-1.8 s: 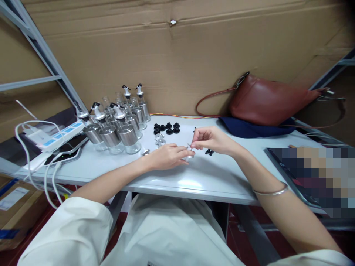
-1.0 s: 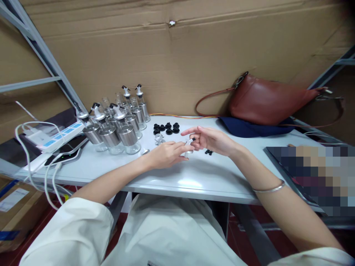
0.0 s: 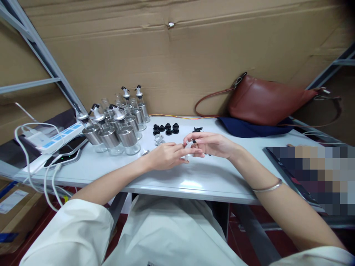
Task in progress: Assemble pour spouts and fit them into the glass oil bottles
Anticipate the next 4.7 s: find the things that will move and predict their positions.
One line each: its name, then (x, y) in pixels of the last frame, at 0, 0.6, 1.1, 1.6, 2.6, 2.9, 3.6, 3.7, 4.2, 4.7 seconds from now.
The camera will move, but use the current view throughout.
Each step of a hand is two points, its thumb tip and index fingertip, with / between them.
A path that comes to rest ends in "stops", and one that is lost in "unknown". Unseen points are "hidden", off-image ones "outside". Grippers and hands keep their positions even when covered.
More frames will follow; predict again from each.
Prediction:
silver metal pour spout: (189, 146) (189, 147) (189, 148) (186, 144) (185, 141) stops
left hand: (187, 163)/(195, 151) (186, 163)/(197, 150) (187, 163)/(195, 151) (185, 157)/(190, 148) (180, 148)/(184, 139) (169, 128)/(170, 128) (169, 126)/(167, 127) (168, 126)/(167, 128) (167, 124)/(168, 124) (171, 132)/(172, 133)
right hand: (194, 144)/(186, 144) (194, 146)/(188, 144) (195, 145)/(188, 145) (188, 143)/(180, 140) (185, 142)/(187, 138) (187, 138)/(188, 135) stops

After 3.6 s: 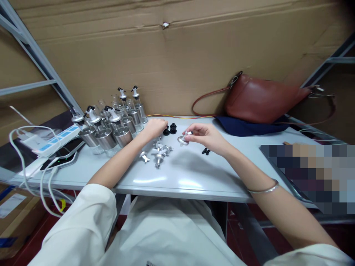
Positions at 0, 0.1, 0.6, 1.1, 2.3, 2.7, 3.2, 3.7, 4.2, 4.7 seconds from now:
silver metal pour spout: (184, 139) (183, 139) (183, 139) (184, 140) (183, 138) (184, 137) (185, 130) (184, 132) stops
black ribbed rubber stopper: hidden hidden hidden (174, 138) (173, 139) (177, 138) (176, 131) (176, 131) (176, 132) (177, 134)
left hand: (166, 126)/(164, 128) (165, 127)/(165, 129) (164, 125)/(165, 125) (168, 133)/(169, 134) (165, 138)/(167, 137) (168, 139)/(172, 136) (175, 136)/(174, 129) (176, 136)/(174, 130) (175, 137)/(174, 131) (176, 139)/(175, 133)

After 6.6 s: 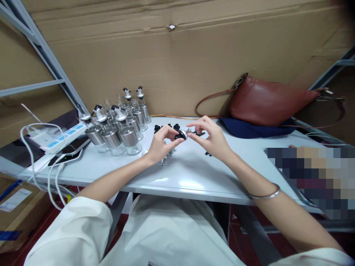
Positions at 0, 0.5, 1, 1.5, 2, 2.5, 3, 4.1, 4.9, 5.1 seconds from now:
silver metal pour spout: (185, 134) (186, 133) (185, 133) (184, 135) (183, 136) stops
black ribbed rubber stopper: (181, 136) (184, 135) (184, 135) (183, 137) (182, 139) (183, 142) stops
left hand: (183, 139)/(177, 137) (182, 138)/(182, 134) (184, 137)/(181, 132) (184, 140)/(179, 135) (185, 144)/(178, 138) (183, 148)/(179, 141) (182, 149)/(177, 143) (181, 150)/(178, 144) (180, 146)/(179, 142) (182, 147)/(181, 140)
right hand: (187, 133)/(185, 129) (186, 135)/(185, 132) (187, 134)/(184, 132) (186, 139)/(182, 134) (184, 144)/(183, 138) (187, 147)/(186, 142) (186, 148)/(186, 144) (188, 149)/(188, 146) (184, 146)/(186, 143) (186, 147)/(189, 142)

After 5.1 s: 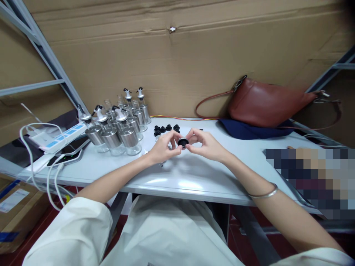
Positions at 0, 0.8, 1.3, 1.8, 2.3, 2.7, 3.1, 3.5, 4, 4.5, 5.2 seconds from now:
black plastic flip lever: hidden hidden hidden hidden hidden (201, 134) (202, 137) (192, 130) (188, 132) (190, 134) (191, 132)
left hand: (181, 148)/(181, 141) (183, 142)/(185, 136) (186, 147)/(186, 134) (185, 148)/(186, 139) (183, 149)/(184, 141) (184, 149)/(184, 142) (184, 150)/(184, 143) (184, 151)/(185, 143) (184, 152)/(186, 145) (184, 152)/(188, 135) (185, 149)/(190, 142)
right hand: (186, 147)/(188, 143) (187, 146)/(185, 143) (188, 145)/(185, 140) (188, 148)/(188, 145) (208, 127)/(203, 128) (207, 136)/(200, 133) (208, 138)/(204, 140) (194, 134)/(192, 132) (192, 135)/(189, 131) (193, 135)/(189, 132) (195, 134)/(192, 130)

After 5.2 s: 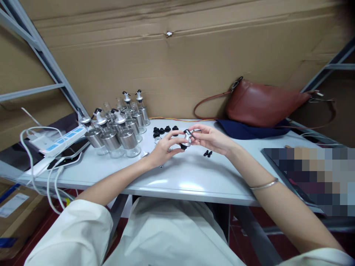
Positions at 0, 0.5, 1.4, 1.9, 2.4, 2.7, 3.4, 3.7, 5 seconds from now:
silver metal pour spout: (187, 139) (187, 139) (182, 133) (182, 135) (182, 135) (182, 135) (181, 131) (180, 134) (185, 130)
black ribbed rubber stopper: (184, 146) (184, 146) (181, 141) (181, 143) (181, 143) (181, 143) (181, 137) (180, 139) (185, 136)
black plastic flip lever: (189, 133) (189, 133) (183, 126) (183, 129) (182, 130) (182, 130) (180, 126) hidden (186, 123)
left hand: (184, 150)/(188, 143) (184, 151)/(188, 143) (182, 145)/(180, 136) (183, 148)/(180, 138) (182, 148)/(180, 138) (182, 147)/(180, 138) (178, 141)/(180, 132) (178, 142)/(184, 133) (155, 133)/(159, 132)
right hand: (193, 135)/(190, 131) (193, 135)/(189, 130) (183, 146)/(181, 126) (185, 143)/(182, 132) (185, 143)/(183, 135) (184, 141)/(182, 135) (184, 141)/(182, 134) (182, 145)/(184, 132) (186, 138)/(180, 131)

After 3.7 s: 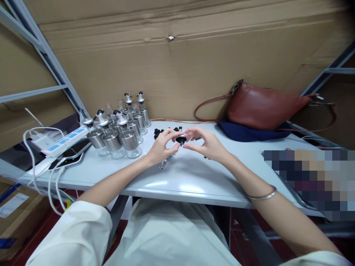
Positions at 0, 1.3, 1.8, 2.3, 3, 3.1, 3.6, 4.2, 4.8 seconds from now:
silver metal pour spout: (181, 136) (186, 132) (185, 132) (184, 133) (187, 130) (188, 130) (207, 113) (204, 117) (200, 120)
black ribbed rubber stopper: (181, 140) (186, 137) (186, 138) (184, 139) (186, 137) (188, 136) (203, 121) (199, 126) (197, 130)
black plastic flip lever: hidden (187, 125) (186, 126) (186, 127) (189, 123) (190, 122) (214, 107) (212, 111) (205, 113)
glass oil bottle with steel sleeve: (140, 123) (140, 123) (138, 123) (137, 122) (140, 120) (142, 117) (192, 143) (193, 152) (191, 153)
left hand: (179, 144)/(185, 135) (156, 135)/(160, 133) (148, 122)/(140, 101) (146, 122)/(141, 106) (145, 118)/(139, 105) (147, 113)/(139, 101) (197, 128)/(183, 102) (202, 144)/(197, 122) (199, 142)/(195, 123)
right hand: (183, 147)/(185, 134) (187, 140)/(181, 133) (186, 141)/(181, 135) (185, 142)/(180, 136) (187, 139)/(182, 133) (189, 139)/(183, 133) (202, 127)/(202, 109) (200, 139)/(203, 112) (194, 139)/(192, 123)

